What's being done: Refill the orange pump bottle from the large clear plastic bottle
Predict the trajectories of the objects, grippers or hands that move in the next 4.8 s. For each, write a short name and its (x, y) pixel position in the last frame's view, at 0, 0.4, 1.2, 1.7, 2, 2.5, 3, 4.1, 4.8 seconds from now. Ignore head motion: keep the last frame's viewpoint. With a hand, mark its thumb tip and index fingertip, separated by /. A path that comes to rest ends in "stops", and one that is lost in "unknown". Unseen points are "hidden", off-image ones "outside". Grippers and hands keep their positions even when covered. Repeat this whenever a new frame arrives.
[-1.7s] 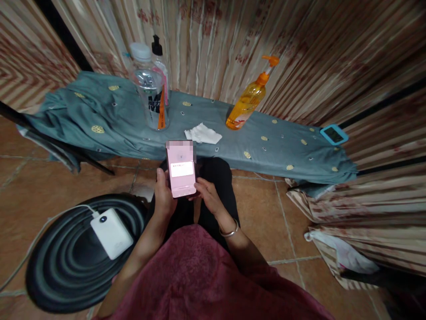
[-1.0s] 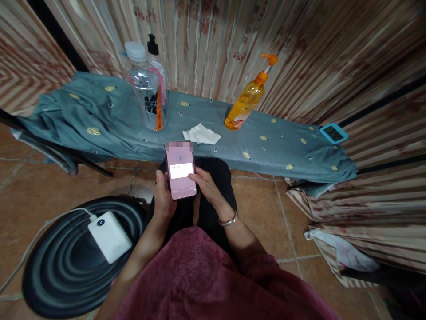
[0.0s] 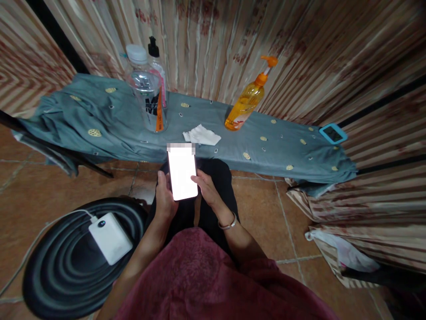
right hand: (183, 175)/(185, 180) (181, 177)/(185, 180) (175, 182)/(182, 176) (173, 182)/(181, 175) (177, 179)/(182, 175) (186, 167)/(186, 170) (189, 162)/(187, 168) (185, 163)/(186, 170) (181, 172)/(185, 176)

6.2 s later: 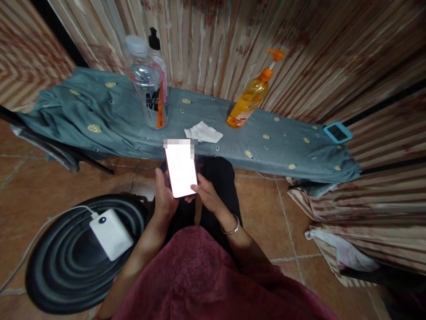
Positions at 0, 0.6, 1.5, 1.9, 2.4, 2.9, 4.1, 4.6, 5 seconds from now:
right hand: (178, 187)/(184, 183) (179, 187)/(185, 183) (183, 185)/(185, 183) (189, 186)/(188, 189) (187, 186)/(191, 190) (186, 185)/(189, 190) (188, 174)/(188, 175) (187, 169)/(188, 175) (188, 168)/(188, 172)

